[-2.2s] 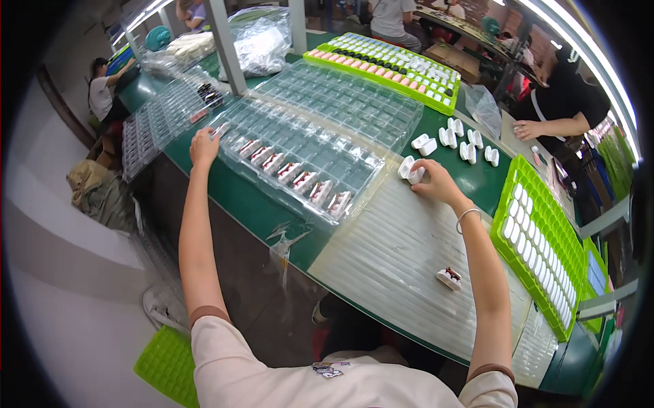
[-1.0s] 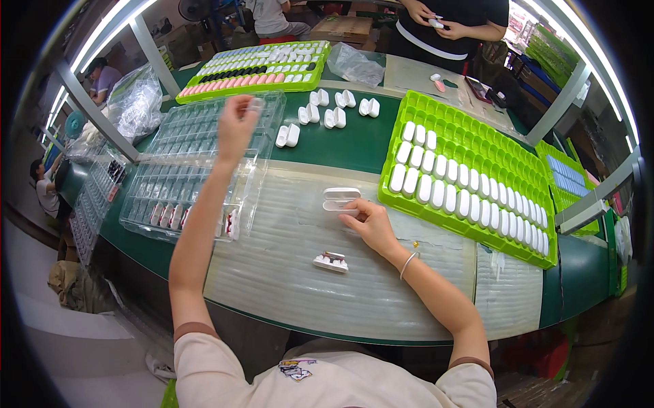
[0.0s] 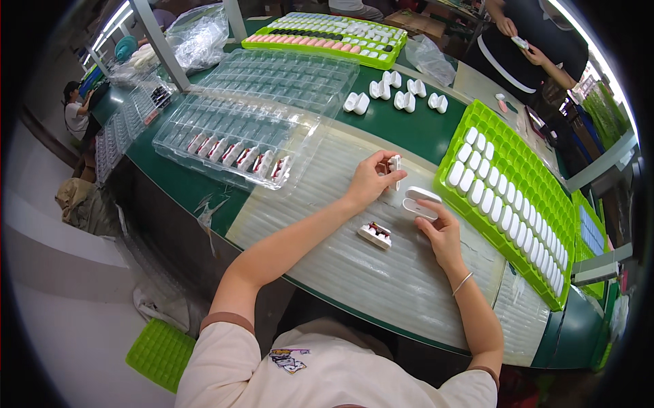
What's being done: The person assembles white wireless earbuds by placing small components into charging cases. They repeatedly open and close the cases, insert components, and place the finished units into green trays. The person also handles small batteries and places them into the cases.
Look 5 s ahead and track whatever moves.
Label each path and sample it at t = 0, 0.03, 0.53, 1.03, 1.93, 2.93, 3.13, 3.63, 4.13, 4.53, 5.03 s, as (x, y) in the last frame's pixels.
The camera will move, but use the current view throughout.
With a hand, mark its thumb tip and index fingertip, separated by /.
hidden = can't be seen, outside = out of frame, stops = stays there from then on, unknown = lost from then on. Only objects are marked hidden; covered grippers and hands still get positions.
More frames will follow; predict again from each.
white earbud charging case: (422, 202) (421, 202) (416, 204) (426, 208) (408, 216) (434, 228) (435, 231) (434, 236) (438, 235) stops
white case insert with battery: (394, 167) (393, 167) (391, 163) (400, 165) (411, 185) (420, 237) (420, 241) (423, 247) (426, 250) (425, 246) (430, 250)
left hand: (405, 174)/(399, 159) (404, 174)/(399, 159) (393, 169)/(394, 149) (404, 170)/(396, 153) (397, 186)/(399, 183) (407, 233)/(421, 224) (406, 237)/(420, 228) (405, 242)/(422, 234) (406, 242)/(428, 239) (406, 238)/(428, 236) (416, 249)/(435, 235)
right hand: (417, 220)/(418, 201) (416, 220)/(417, 201) (415, 221)/(416, 204) (423, 222)/(425, 203) (404, 226)/(412, 200) (408, 269)/(421, 185) (413, 274)/(418, 188) (412, 287)/(418, 185) (410, 285)/(427, 179) (411, 285)/(426, 180) (417, 285)/(434, 179)

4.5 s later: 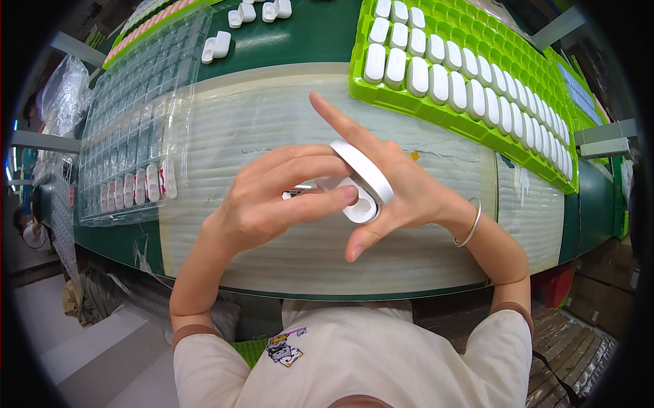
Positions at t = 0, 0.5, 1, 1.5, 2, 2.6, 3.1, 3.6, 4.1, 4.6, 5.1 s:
white earbud charging case: (363, 178) (365, 181) (360, 187) (361, 186) (361, 192) (357, 200) (349, 205) (351, 206) (361, 205) (368, 213) (366, 217)
white case insert with battery: (356, 202) (364, 207) (359, 211) (359, 211) (352, 210) (342, 230) (336, 232) (345, 232) (357, 221) (362, 231) (359, 234)
left hand: (325, 198)/(351, 188) (346, 208)/(357, 187) (335, 223)/(345, 197) (338, 215)/(342, 207) (331, 215)/(334, 202) (310, 227)/(326, 219) (310, 231)/(326, 221) (315, 234)/(333, 220) (317, 222)/(337, 211) (321, 230)/(322, 227) (310, 229)/(324, 227)
right hand: (349, 277)/(319, 98) (351, 285)/(325, 92) (346, 280)/(314, 105) (348, 278)/(313, 116) (347, 277)/(313, 117) (346, 293)/(311, 113) (339, 287)/(303, 130) (336, 285)/(302, 134) (366, 308)/(303, 134) (374, 316)/(308, 135) (370, 322)/(303, 139)

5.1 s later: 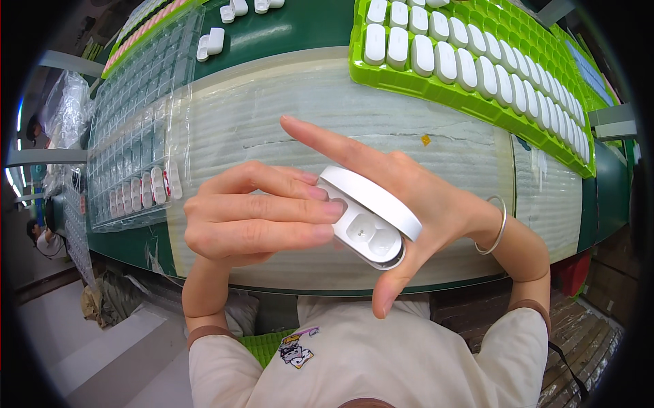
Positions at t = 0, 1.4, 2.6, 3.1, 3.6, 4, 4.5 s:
white earbud charging case: (370, 211) (305, 139) (304, 135) (328, 131) (441, 131) (497, 13) (451, 6)
white case insert with battery: (364, 231) (310, 131) (304, 128) (332, 146) hidden hidden hidden
left hand: (311, 226)/(324, 224) (311, 165)/(297, 117) (332, 153)/(291, 159) (317, 146)/(272, 134) (319, 159)/(294, 108) (295, 127)/(292, 87) (110, 203)/(110, 202)
right hand: (377, 324)/(297, 130) (321, 209)/(313, 115) (296, 91)/(306, 89) (331, 174)/(322, 32) (438, 143)/(437, 119) (499, 20)/(490, 8) (467, 8)/outside

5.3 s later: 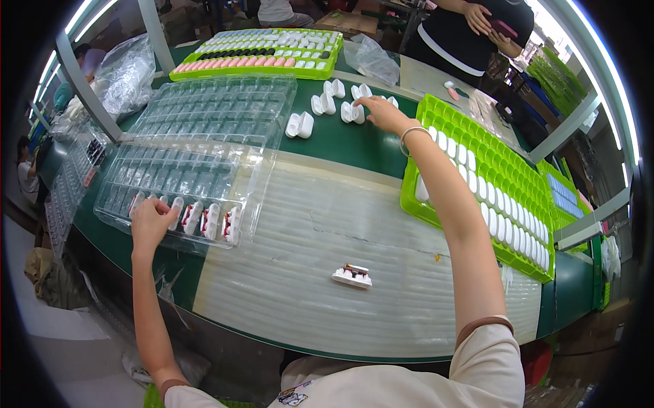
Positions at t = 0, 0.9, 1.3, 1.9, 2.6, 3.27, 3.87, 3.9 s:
white earbud charging case: (353, 112) (404, 234) (401, 242) (376, 272) (418, 240) (425, 274) stops
white case insert with battery: (175, 212) (394, 204) (398, 222) (396, 246) (418, 260) (423, 292) stops
left hand: (173, 209)/(164, 214) (389, 204)/(391, 189) (386, 228)/(386, 214) (385, 252)/(389, 230) (392, 264)/(407, 259) (392, 292)/(416, 285) (395, 297)/(415, 288) (395, 297)/(416, 287)
right hand: (369, 118)/(357, 106) (397, 248)/(397, 217) (393, 255)/(394, 225) (377, 285)/(369, 253) (400, 270)/(426, 218) (413, 334)/(401, 218) (416, 341)/(386, 229) (415, 341)/(386, 228)

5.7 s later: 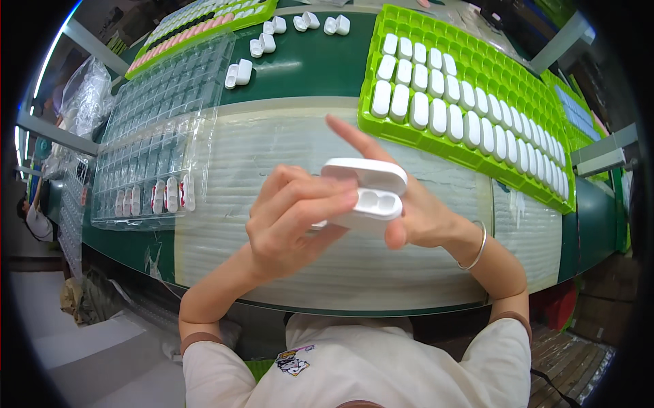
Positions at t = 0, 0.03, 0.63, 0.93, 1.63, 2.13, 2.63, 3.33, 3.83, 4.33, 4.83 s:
white earbud charging case: (365, 190) (357, 181) (351, 186) (360, 202) (378, 203) (372, 178) (345, 199) (340, 156) (349, 167) (472, 70) (465, 71)
white case insert with battery: (370, 202) (364, 187) (342, 194) (349, 202) (367, 216) (361, 184) (355, 175) (348, 165) hidden hidden hidden
left hand: (345, 214)/(352, 190) (340, 206)/(347, 180) (347, 230)/(298, 230) (340, 213)/(340, 226) (359, 304)/(337, 262) (358, 260)/(309, 229) (364, 217)/(322, 216) (343, 183)/(299, 180) (338, 184)/(315, 156) (281, 152)/(276, 137) (134, 210)/(133, 208)
right hand: (399, 257)/(340, 117) (399, 227)/(353, 103) (476, 150)/(373, 168) (470, 193)/(378, 186) (508, 223)/(399, 202) (443, 128)/(388, 162) (367, 155)/(353, 183) (352, 194)/(358, 108) (353, 198)/(352, 117) (473, 79)/(467, 64) (478, 71)/(462, 57)

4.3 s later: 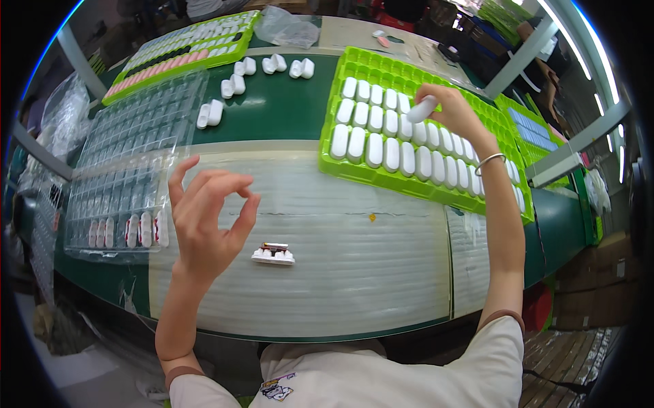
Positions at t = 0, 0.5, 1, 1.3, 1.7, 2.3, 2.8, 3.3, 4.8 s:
white earbud charging case: (209, 114) (209, 114) (209, 114) (224, 111) (309, 196) (299, 201) (295, 213) (309, 226) (326, 252)
white case insert with battery: (274, 254) (274, 254) (274, 254) (274, 254) (274, 254) (288, 172) (283, 187) (308, 250) (321, 276)
left hand: (249, 196)/(245, 183) (109, 243)/(108, 241) (204, 143)/(192, 138) (230, 127)/(216, 115) (279, 255)/(272, 234) (272, 174)/(282, 167) (272, 201)/(268, 186) (291, 247)/(298, 238) (300, 270)/(316, 259)
right hand: (423, 117)/(417, 103) (430, 106)/(415, 95) (346, 147)/(328, 135) (288, 146)/(280, 118) (314, 205)/(304, 188) (296, 216)/(296, 176) (294, 230)/(293, 178) (314, 271)/(288, 181) (319, 325)/(277, 186)

